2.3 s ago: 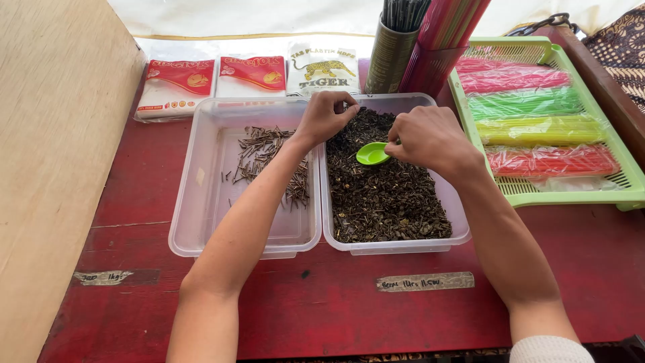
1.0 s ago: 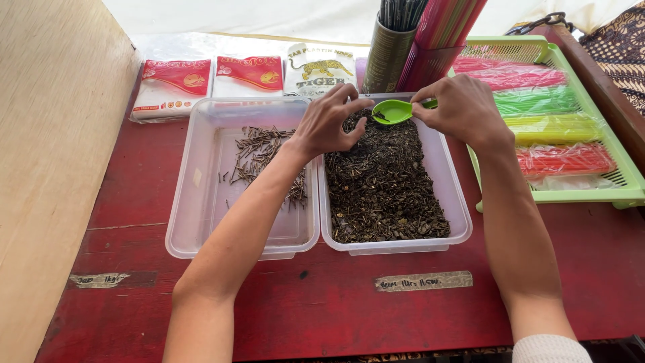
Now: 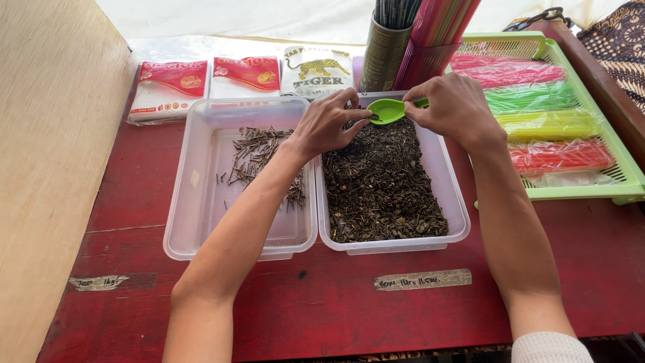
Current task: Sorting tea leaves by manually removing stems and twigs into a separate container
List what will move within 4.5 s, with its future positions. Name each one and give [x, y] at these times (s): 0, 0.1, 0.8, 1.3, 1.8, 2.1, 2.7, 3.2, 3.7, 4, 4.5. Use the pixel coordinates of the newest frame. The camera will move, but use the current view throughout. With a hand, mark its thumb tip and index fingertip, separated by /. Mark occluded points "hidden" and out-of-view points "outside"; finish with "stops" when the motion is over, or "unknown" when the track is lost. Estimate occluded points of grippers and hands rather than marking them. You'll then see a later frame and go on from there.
green plastic spoon: [391, 110] [390, 111] [384, 112] [390, 104] [382, 93] [377, 94] [378, 104] [347, 171] [353, 138] [379, 112] [391, 107]
small dark tea twig: [375, 117] [375, 118] [373, 120] [363, 109] [360, 104] [358, 106] [355, 99] stops
left hand: [364, 123]/[373, 116] [364, 123]/[373, 118] [364, 126]/[371, 124] [358, 114]/[360, 112] [357, 106]/[355, 105] [358, 109]/[357, 105] [354, 102]/[352, 101] stops
right hand: [408, 106]/[404, 102] [406, 106]/[402, 104] [401, 109]/[397, 107] [407, 100]/[400, 99] [400, 94]/[392, 78] [395, 95]/[387, 78] [391, 100]/[395, 91] [357, 166]/[345, 164] [364, 137]/[353, 132] [390, 111]/[380, 106] [410, 104]/[406, 106]

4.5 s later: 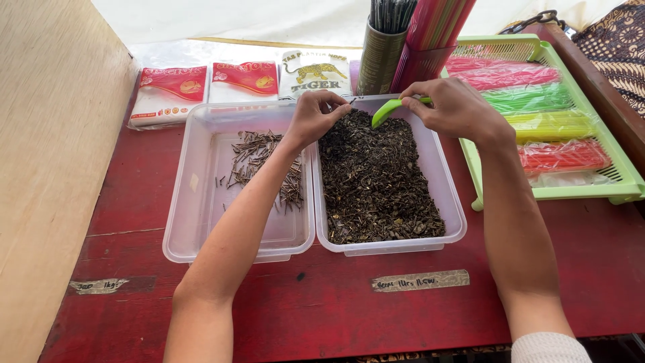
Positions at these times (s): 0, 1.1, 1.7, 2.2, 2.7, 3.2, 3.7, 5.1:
green plastic spoon: [387, 110] [387, 137] [386, 107] [389, 108] [380, 113] [377, 117] [378, 117] [367, 104]
small dark tea twig: [352, 102] [351, 104] [351, 103] [350, 102] [343, 100] [247, 142] hidden hidden
left hand: [350, 107]/[351, 103] [350, 109]/[351, 105] [350, 107]/[349, 109] [351, 107]/[349, 109] [341, 106]/[341, 104] [241, 148]/[243, 144] [252, 158]/[255, 156] [344, 115]/[349, 113]
right hand: [406, 107]/[402, 109] [399, 127]/[388, 127] [384, 90]/[394, 87] [393, 79]/[406, 97] [393, 74]/[395, 95] [387, 82]/[387, 100] [388, 83]/[387, 100] [380, 90]/[375, 103]

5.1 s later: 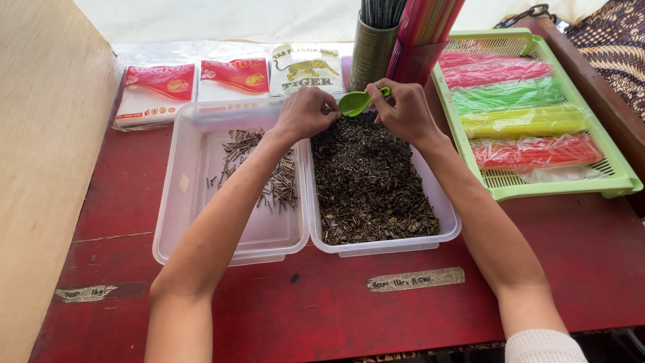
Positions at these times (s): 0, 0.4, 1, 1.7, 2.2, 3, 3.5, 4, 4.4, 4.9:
green plastic spoon: [358, 102] [354, 112] [381, 113] [379, 120] [376, 114] [374, 107] stops
left hand: [335, 113]/[340, 111] [321, 97]/[333, 84] [332, 113]/[344, 110] [332, 114]/[343, 114] [332, 114]/[344, 111] [338, 115]/[342, 114] [347, 125]/[355, 116] [346, 125]/[352, 114] [345, 122]/[350, 119] [343, 118]/[344, 115]
right hand: [371, 88]/[366, 101] [370, 89]/[364, 107] [378, 77]/[388, 99] [385, 76]/[395, 100] [392, 74]/[389, 98] [394, 70]/[382, 93] [396, 64]/[384, 86] stops

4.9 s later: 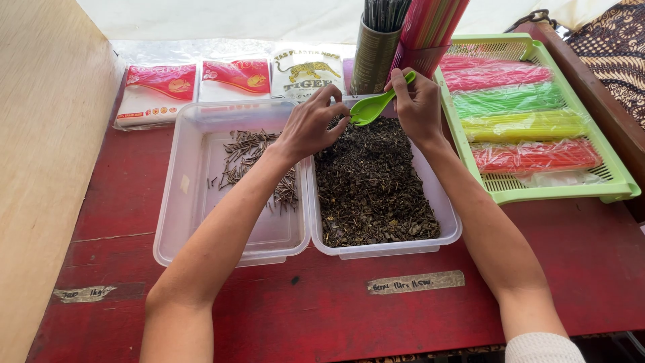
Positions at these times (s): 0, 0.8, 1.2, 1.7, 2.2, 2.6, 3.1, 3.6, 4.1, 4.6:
small dark tea twig: [355, 120] [354, 122] [354, 122] hidden hidden hidden [350, 118] [316, 97] hidden hidden
left hand: [345, 121]/[346, 118] [346, 124]/[345, 123] [345, 128]/[351, 124] [348, 133]/[356, 124] [342, 124]/[359, 113] [343, 127]/[356, 119] [344, 121]/[348, 119] [315, 101]/[315, 96] [266, 149]/[269, 149] [282, 128]/[281, 127]

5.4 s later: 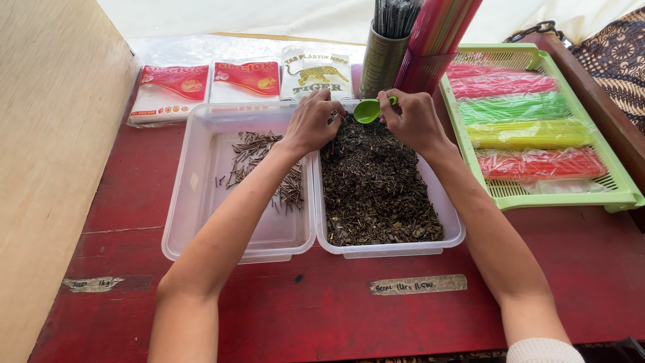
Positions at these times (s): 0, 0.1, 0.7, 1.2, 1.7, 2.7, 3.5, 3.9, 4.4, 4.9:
green plastic spoon: [370, 110] [368, 109] [380, 113] [373, 112] [370, 111] [367, 107] [373, 106] [373, 104] [367, 112] [355, 152]
right hand: [380, 93]/[380, 106] [380, 93]/[378, 108] [382, 94]/[390, 109] [379, 97]/[380, 112] [385, 93]/[374, 107] [382, 90]/[371, 101] [389, 85]/[384, 101] [388, 96]/[386, 109] [380, 96]/[378, 100] [359, 139]/[367, 141]

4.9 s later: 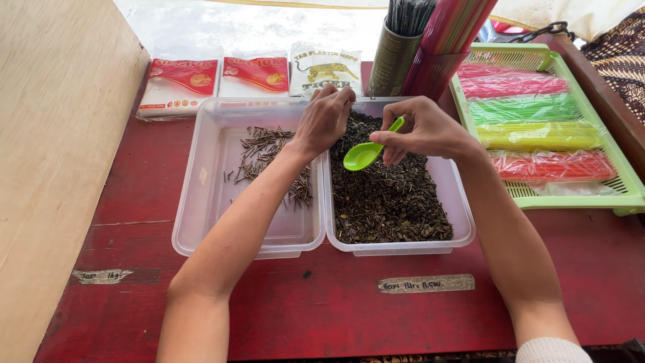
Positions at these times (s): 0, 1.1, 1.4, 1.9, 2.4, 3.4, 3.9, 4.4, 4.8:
green plastic spoon: [369, 152] [359, 150] [363, 142] [400, 107] [389, 108] [394, 115] [389, 114] [400, 106] [406, 118]
right hand: [373, 139]/[381, 141] [364, 143]/[370, 147] [377, 129]/[379, 133] [411, 97]/[414, 95] [398, 100]/[398, 96] [406, 105]/[400, 101] [403, 104]/[395, 101] [411, 98]/[405, 95] [418, 111]/[411, 109]

